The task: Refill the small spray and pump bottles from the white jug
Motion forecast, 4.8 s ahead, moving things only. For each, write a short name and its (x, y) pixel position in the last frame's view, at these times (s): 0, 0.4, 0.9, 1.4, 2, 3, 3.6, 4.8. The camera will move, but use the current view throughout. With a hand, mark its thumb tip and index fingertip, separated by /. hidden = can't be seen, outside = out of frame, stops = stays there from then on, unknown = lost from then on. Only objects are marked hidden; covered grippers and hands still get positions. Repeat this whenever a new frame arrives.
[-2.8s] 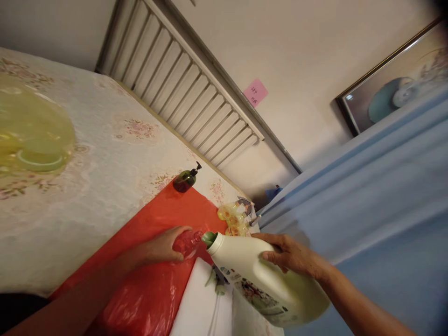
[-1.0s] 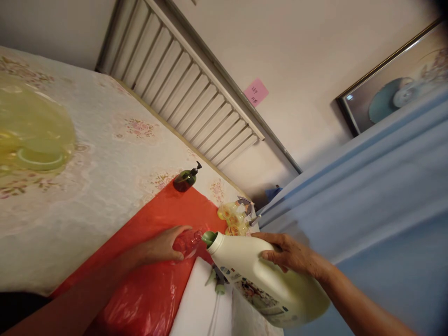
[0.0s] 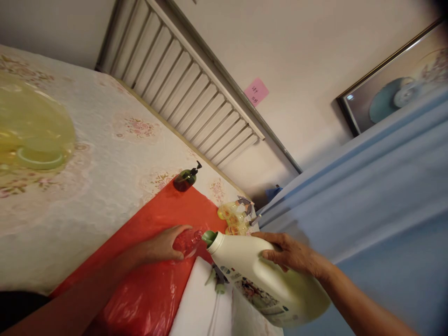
left hand: (179, 256)/(194, 228) (180, 254)/(194, 228) (180, 255)/(194, 228) (180, 254)/(193, 228) (182, 255)/(194, 229) (185, 254)/(195, 231) (184, 254)/(196, 230) (189, 253)/(195, 230)

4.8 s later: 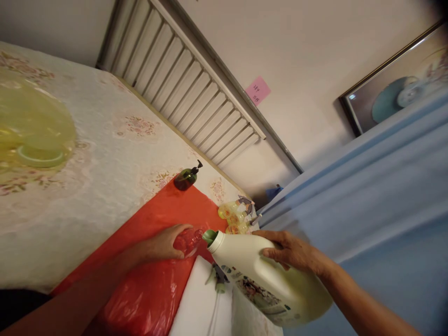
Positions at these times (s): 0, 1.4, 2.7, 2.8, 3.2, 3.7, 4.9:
white detergent jug: (265, 277) (265, 277) (262, 280) (260, 280) (249, 249) (220, 203) (190, 202)
left hand: (189, 252)/(195, 229) (186, 252)/(196, 229) (182, 254)/(195, 227) (180, 256)/(195, 225) (182, 254)/(192, 228) (182, 260)/(194, 230) (180, 258)/(194, 230)
right hand: (261, 252)/(249, 235) (260, 252)/(248, 235) (262, 258)/(249, 243) (265, 259)/(250, 244) (262, 241)/(259, 236) (240, 209)/(237, 202) (230, 256)/(230, 252)

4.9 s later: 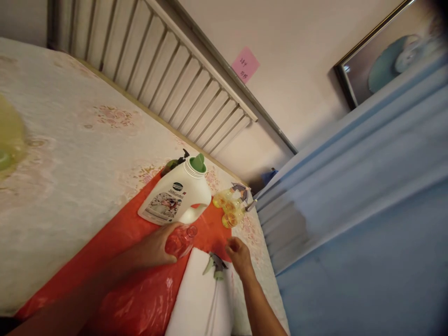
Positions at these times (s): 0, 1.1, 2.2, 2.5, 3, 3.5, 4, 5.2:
grey and green trigger spray head: (216, 265) (249, 230) (200, 233) (201, 233) (194, 232) (193, 229) (197, 226) (199, 227)
right hand: (225, 245)/(226, 242) (242, 227)/(242, 220) (193, 237)/(193, 227) (193, 238)/(193, 228) (187, 235)/(192, 230) stops

